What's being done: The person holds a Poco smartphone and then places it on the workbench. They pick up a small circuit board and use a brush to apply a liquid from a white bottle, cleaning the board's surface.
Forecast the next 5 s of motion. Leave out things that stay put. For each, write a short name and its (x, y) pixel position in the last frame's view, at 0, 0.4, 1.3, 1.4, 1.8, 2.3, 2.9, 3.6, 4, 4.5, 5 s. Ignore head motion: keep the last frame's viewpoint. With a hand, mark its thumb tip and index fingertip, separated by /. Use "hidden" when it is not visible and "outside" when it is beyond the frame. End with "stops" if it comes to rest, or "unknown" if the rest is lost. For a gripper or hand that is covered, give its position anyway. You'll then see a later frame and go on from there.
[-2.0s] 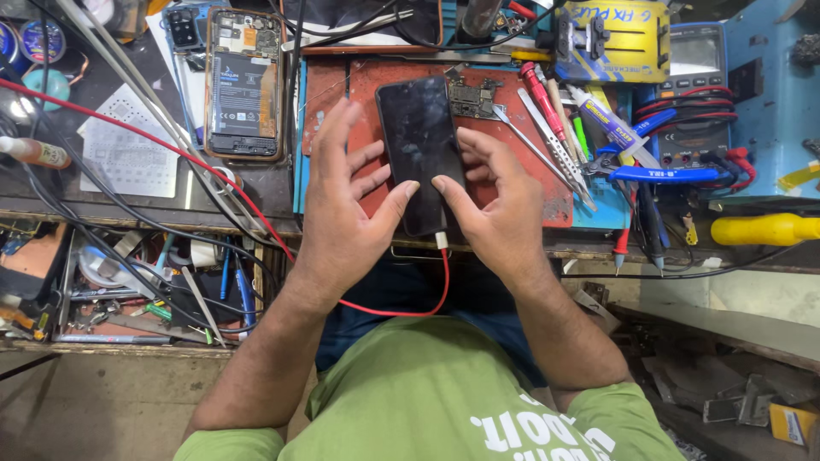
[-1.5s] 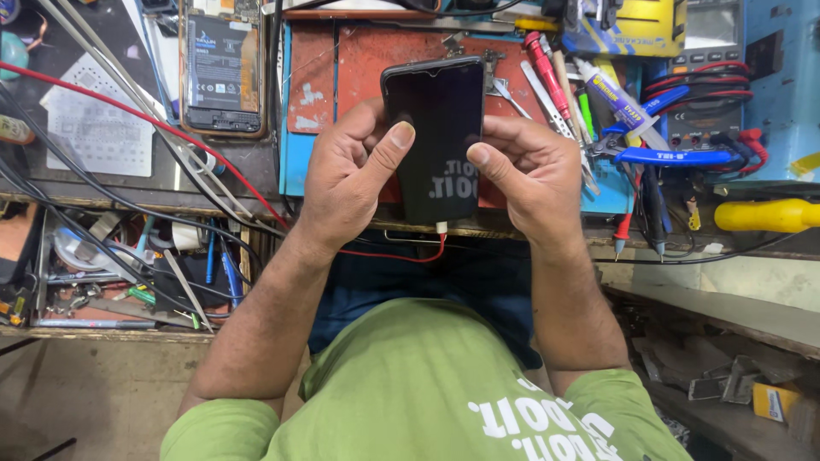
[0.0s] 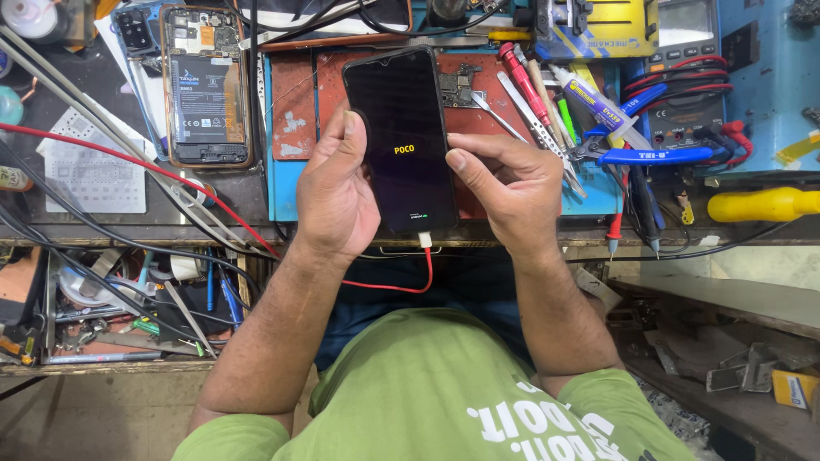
black Poco smartphone: (401, 141) (400, 142) (405, 139) (406, 137) (402, 134) (401, 134) (400, 125) (375, 156) (396, 143) (394, 136) (420, 125)
syringe with purple label: (600, 106) (600, 106) (600, 106) (600, 106) (618, 108) (678, 55) (651, 70) stops
left hand: (354, 115)/(381, 86) (352, 117)/(381, 88) (360, 119)/(376, 94) (360, 121)/(374, 90) (360, 117)/(379, 88) (357, 116)/(371, 85) (353, 91)/(366, 99) (323, 123)/(351, 101) (397, 139)/(387, 92) (397, 136)/(385, 84) (407, 118)/(415, 73)
right hand: (455, 157)/(456, 136) (450, 156)/(454, 132) (478, 160)/(486, 144) (538, 134)/(548, 114) (622, 119)/(621, 85) (670, 80)/(693, 40) (488, 143)/(491, 113) (413, 156)/(404, 129) (433, 109)/(441, 79) unknown

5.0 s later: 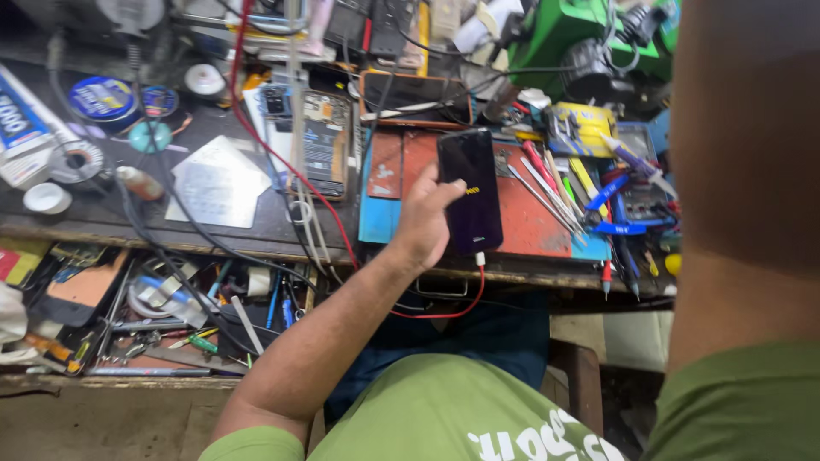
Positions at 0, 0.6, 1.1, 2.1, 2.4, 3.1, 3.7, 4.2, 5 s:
black Poco smartphone: (470, 190) (435, 184) (441, 188) (445, 179) (447, 181) (455, 192) (450, 191) stops
left hand: (463, 183)/(469, 156) (412, 162)/(427, 148) (395, 160)/(434, 152) (399, 151)/(436, 141) (402, 159)/(437, 146) (467, 169)/(464, 153) (467, 168)/(466, 153) (461, 168)/(460, 152) (459, 171)/(458, 154)
right hand: (566, 58)/(556, 53) (464, 185)/(453, 166) (467, 195)/(460, 172) (472, 193)/(467, 170) (479, 204)/(472, 179) (475, 210)/(481, 174) (477, 215)/(480, 183) stops

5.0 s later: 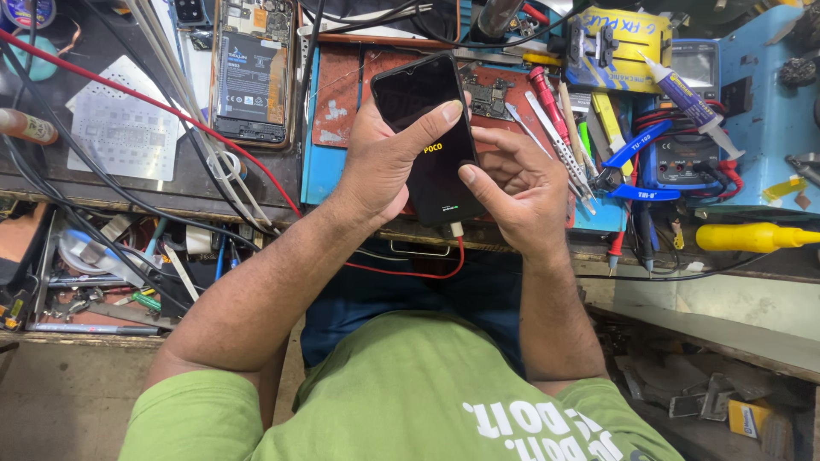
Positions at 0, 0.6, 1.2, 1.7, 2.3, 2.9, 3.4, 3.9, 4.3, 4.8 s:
left hand: (450, 116)/(450, 90) (451, 115)/(449, 86) (453, 118)/(450, 91) (451, 119)/(449, 92) (451, 121)/(448, 93) (451, 119)/(450, 97) (450, 119)/(450, 95) (452, 119)/(452, 97) (360, 69)/(445, 73) (356, 77)/(430, 55)

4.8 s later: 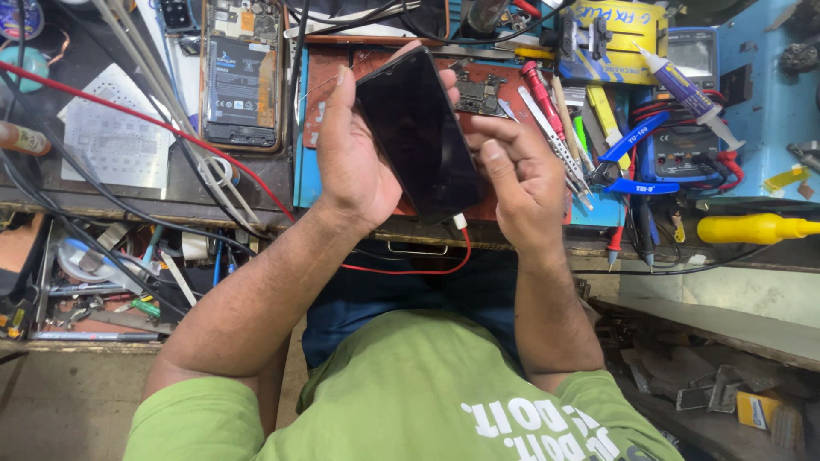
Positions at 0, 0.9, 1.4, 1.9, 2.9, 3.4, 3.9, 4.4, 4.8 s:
slim metal tool: (512, 115) (524, 115) (531, 115) (556, 120) hidden hidden hidden hidden hidden
left hand: (339, 69)/(416, 43) (342, 72)/(426, 60) (343, 69)/(430, 62) (349, 74)/(409, 46) (326, 98)/(360, 48) (339, 109)/(363, 49) (336, 108)/(358, 52) stops
right hand: (485, 143)/(476, 119) (495, 110)/(496, 78) (525, 98)/(526, 71) (542, 131)/(554, 112) (527, 133)/(525, 99) (533, 131)/(536, 97) (533, 128)/(534, 95) (540, 125)/(540, 88) (529, 128)/(529, 96)

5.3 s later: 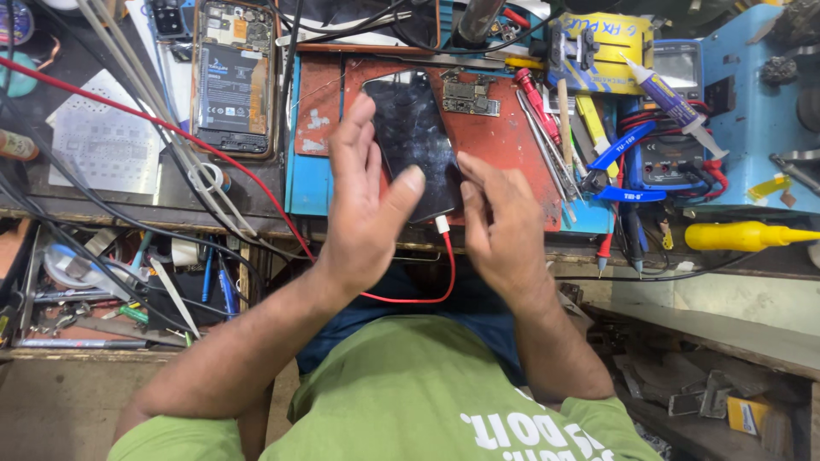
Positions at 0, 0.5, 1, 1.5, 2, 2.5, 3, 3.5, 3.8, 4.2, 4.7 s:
black Poco smartphone: (413, 146) (403, 150) (434, 171) (433, 160) (433, 160) (451, 161) (453, 163) (386, 148) (364, 123) (371, 109) (358, 119)
small circuit board: (469, 95) (469, 95) (469, 95) (469, 95) (469, 95) (469, 95) (484, 91) (482, 87) (484, 96) (457, 161) (445, 160)
left hand: (414, 176)/(363, 103) (416, 201)/(376, 104) (420, 223)/(444, 136) (442, 252)/(454, 165) (466, 448)/(502, 288) (443, 207)/(439, 118) (430, 210)/(430, 117) (370, 196)/(346, 83) (364, 172)/(317, 72) (368, 160)/(332, 72) (427, 188)/(424, 127)
right hand: (464, 185)/(463, 153) (456, 219)/(455, 192) (517, 155)/(503, 111) (507, 196)/(515, 169) (500, 338)/(481, 392) (511, 137)/(508, 111) (493, 99)/(496, 50) (499, 104)/(496, 69) (504, 115)/(501, 86) (480, 183)/(475, 151) (462, 178)/(467, 164)

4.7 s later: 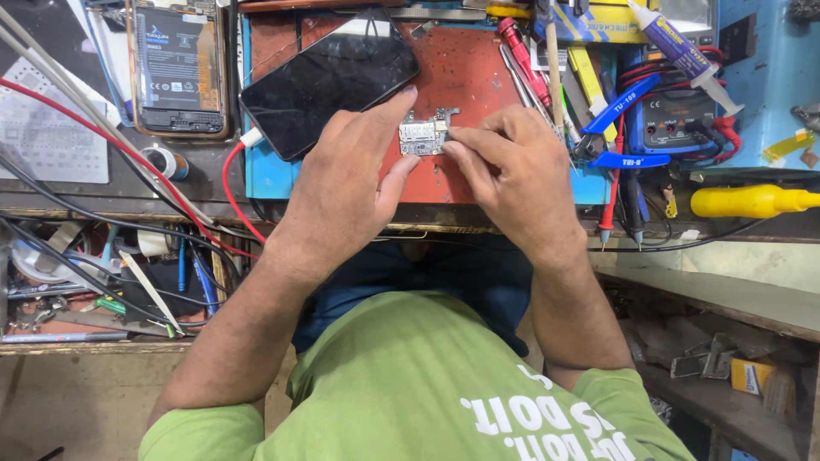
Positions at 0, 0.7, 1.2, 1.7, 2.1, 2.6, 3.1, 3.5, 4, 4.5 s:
small circuit board: (429, 134) (423, 135) (421, 138) (425, 142) (423, 142) (425, 140) (430, 136) (433, 134) (433, 137) (461, 134)
tiny square metal piece: hidden hidden hidden hidden hidden hidden (453, 146) (465, 139) (476, 107) (490, 68)
left hand: (414, 164)/(407, 94) (416, 165)/(407, 94) (419, 164)/(410, 93) (417, 166)/(408, 95) (419, 167)/(409, 98) (420, 165)/(408, 97) (421, 165)/(412, 98) (419, 166)/(414, 103) (415, 167)/(411, 107) (421, 164)/(420, 115)
right hand: (453, 150)/(458, 134) (447, 149)/(451, 135) (451, 146)/(457, 137) (460, 150)/(448, 137) (458, 154)/(454, 139) (460, 157)/(457, 138) (460, 158)/(468, 142) (455, 154)/(473, 126) (479, 101)/(488, 94) (657, 102)/(668, 100)

